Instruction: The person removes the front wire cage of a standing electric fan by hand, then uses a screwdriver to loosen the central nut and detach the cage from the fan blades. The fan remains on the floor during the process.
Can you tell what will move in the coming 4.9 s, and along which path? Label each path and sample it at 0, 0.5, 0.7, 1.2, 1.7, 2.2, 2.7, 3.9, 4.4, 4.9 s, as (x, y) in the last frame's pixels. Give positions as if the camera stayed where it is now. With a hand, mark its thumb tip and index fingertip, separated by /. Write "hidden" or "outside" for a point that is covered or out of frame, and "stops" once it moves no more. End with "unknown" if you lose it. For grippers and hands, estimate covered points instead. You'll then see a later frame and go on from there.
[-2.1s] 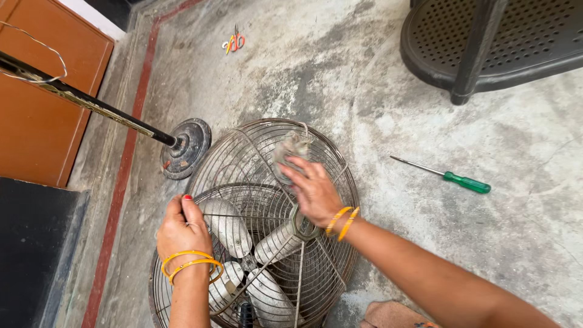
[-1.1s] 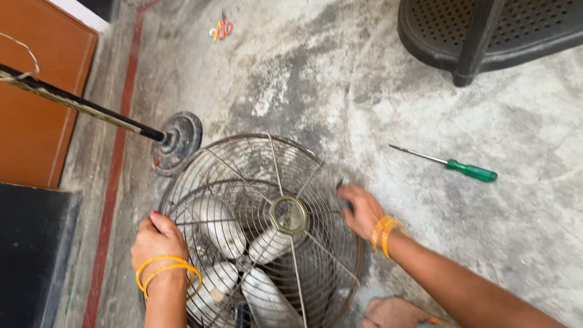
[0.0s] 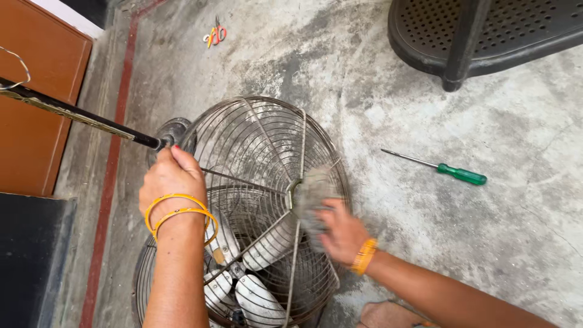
round wire front fan cage: (284, 200) (289, 208) (288, 212) (253, 255) (240, 261) (252, 254) (237, 248) (247, 246) (236, 255) (223, 253)
gray cleaning rag: (316, 202) (392, 195) stops
left hand: (177, 148)/(172, 155) (175, 169)/(173, 174) (161, 193)/(157, 191) (108, 288)/(104, 288) (140, 322)/outside (154, 285)/(132, 293) (140, 277)/(121, 282) (118, 311)/(120, 302) (137, 299)/(125, 299) (122, 312)/(121, 309)
right hand: (321, 235)/(315, 211) (354, 208)/(362, 196) (351, 202)/(353, 204) (322, 225)/(328, 231) (304, 198)/(320, 202) (325, 209)/(339, 220) (315, 216)/(320, 218) (317, 209)/(325, 209) (319, 228)/(318, 227) (322, 218)/(315, 211)

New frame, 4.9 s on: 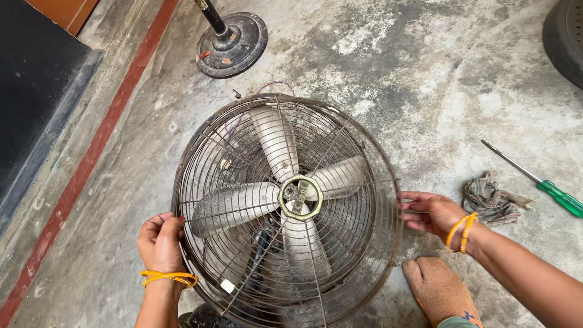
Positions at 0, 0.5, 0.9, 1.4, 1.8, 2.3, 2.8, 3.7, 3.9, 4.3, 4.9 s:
round wire front fan cage: (297, 200) (295, 189) (273, 186) (254, 192) (266, 191) (338, 183) (357, 187) (371, 170) (380, 184) (413, 222) (407, 207)
left hand: (176, 218)/(173, 215) (168, 220)/(164, 212) (156, 232)/(164, 221) (160, 238)/(166, 224) (158, 237)/(163, 225) (190, 192)/(208, 192) (211, 196)/(222, 197) (203, 188)/(227, 189) (210, 180)/(229, 182) (237, 185)/(248, 178) (240, 167)/(249, 166)
right hand: (411, 205)/(399, 195) (437, 182)/(419, 171) (450, 143)/(419, 136) (455, 123)/(413, 119) (451, 131)/(415, 126) (431, 154)/(428, 146) (445, 156)/(440, 147) (488, 89)/(499, 60) (501, 79)/(516, 35) (533, 86)/(550, 29) (449, 61)/outside

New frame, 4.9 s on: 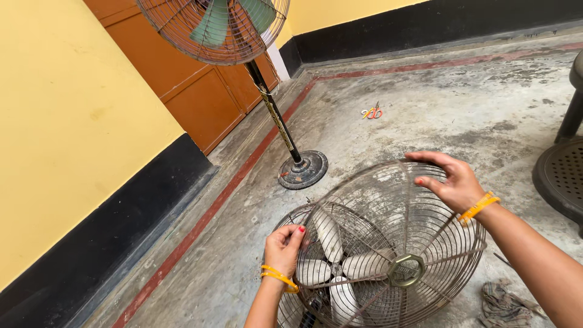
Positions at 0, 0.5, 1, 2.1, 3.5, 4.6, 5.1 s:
round wire front fan cage: (403, 262) (369, 235) (330, 240) (358, 265) (336, 273) (332, 274) (331, 275)
left hand: (301, 229)/(305, 230) (264, 227)/(267, 226) (224, 259)/(229, 261) (254, 258)/(256, 252) (256, 232)/(255, 226) (250, 235)/(249, 227) (247, 237)/(246, 230)
right hand: (415, 182)/(409, 155) (471, 196)/(468, 212) (431, 225)/(422, 229) (446, 258)/(441, 262) (406, 322)/(404, 311) (402, 314)/(398, 307) (405, 317)/(401, 306)

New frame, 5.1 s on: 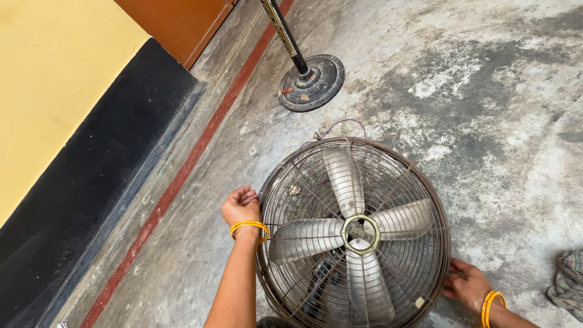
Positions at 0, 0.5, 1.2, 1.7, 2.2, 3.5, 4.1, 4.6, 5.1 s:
round wire front fan cage: (359, 234) (360, 235) (356, 236) (352, 235) (355, 241) (343, 248) (343, 245) (341, 246) (354, 248)
left hand: (252, 198)/(249, 188) (253, 196)/(251, 186) (254, 193)/(257, 186) (283, 194)/(254, 186) (284, 195)/(256, 189) (280, 197)/(254, 187) (281, 195)/(254, 189) (280, 194)/(255, 186) (247, 198)/(245, 201)
right hand: (450, 276)/(444, 259) (446, 276)/(440, 260) (442, 277)/(433, 264) (439, 284)/(432, 270) (430, 276)/(439, 280) (435, 293)/(431, 286) (434, 289)/(431, 283) (431, 290)/(429, 285) (445, 293)/(442, 284)

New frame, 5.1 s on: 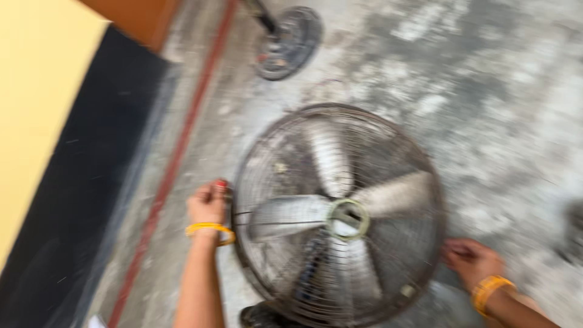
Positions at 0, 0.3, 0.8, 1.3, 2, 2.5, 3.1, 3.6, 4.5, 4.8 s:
round wire front fan cage: (345, 219) (347, 216) (333, 213) (314, 208) (326, 216) (335, 216) (329, 219) (331, 216) (332, 212) (332, 202)
left hand: (222, 181)/(221, 184) (230, 195)/(235, 190) (230, 187)/(236, 182) (226, 188)/(227, 187) (230, 180)/(233, 176) (232, 178)/(234, 174) (243, 189)/(222, 184) (242, 189)/(219, 188) (247, 184)/(212, 179) (304, 142)/(254, 111)
right hand: (450, 253)/(447, 244) (454, 219)/(457, 214) (294, 216)/(281, 170) (292, 215)/(275, 187) (292, 220)/(270, 193) (368, 179)/(380, 148) (402, 188)/(435, 180) (399, 184)/(433, 172) (414, 172)/(435, 152) (350, 152)/(361, 109)

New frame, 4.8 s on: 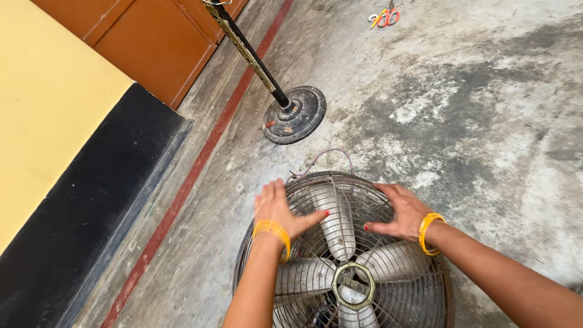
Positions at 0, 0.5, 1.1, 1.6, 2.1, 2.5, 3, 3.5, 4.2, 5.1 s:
round wire front fan cage: (351, 282) (351, 289) (367, 269) (366, 270) (365, 273) (398, 273) (349, 289) (348, 288) (356, 295) (351, 288)
left hand: (324, 216)/(274, 180) (325, 220)/(294, 182) (321, 206)/(290, 177) (259, 271)/(224, 272) (280, 289)/(244, 291) (317, 278)/(261, 265) (255, 278)/(224, 274) (258, 275)/(226, 269) (260, 282)/(227, 277) (256, 275)/(223, 274)
right hand: (368, 228)/(376, 184) (371, 227)/(381, 188) (363, 200)/(368, 171) (368, 200)/(373, 170) (371, 198)/(377, 169) (412, 189)/(424, 167) (364, 219)/(374, 195) (368, 221)/(379, 198) (376, 223)/(388, 197) (369, 219)/(382, 193)

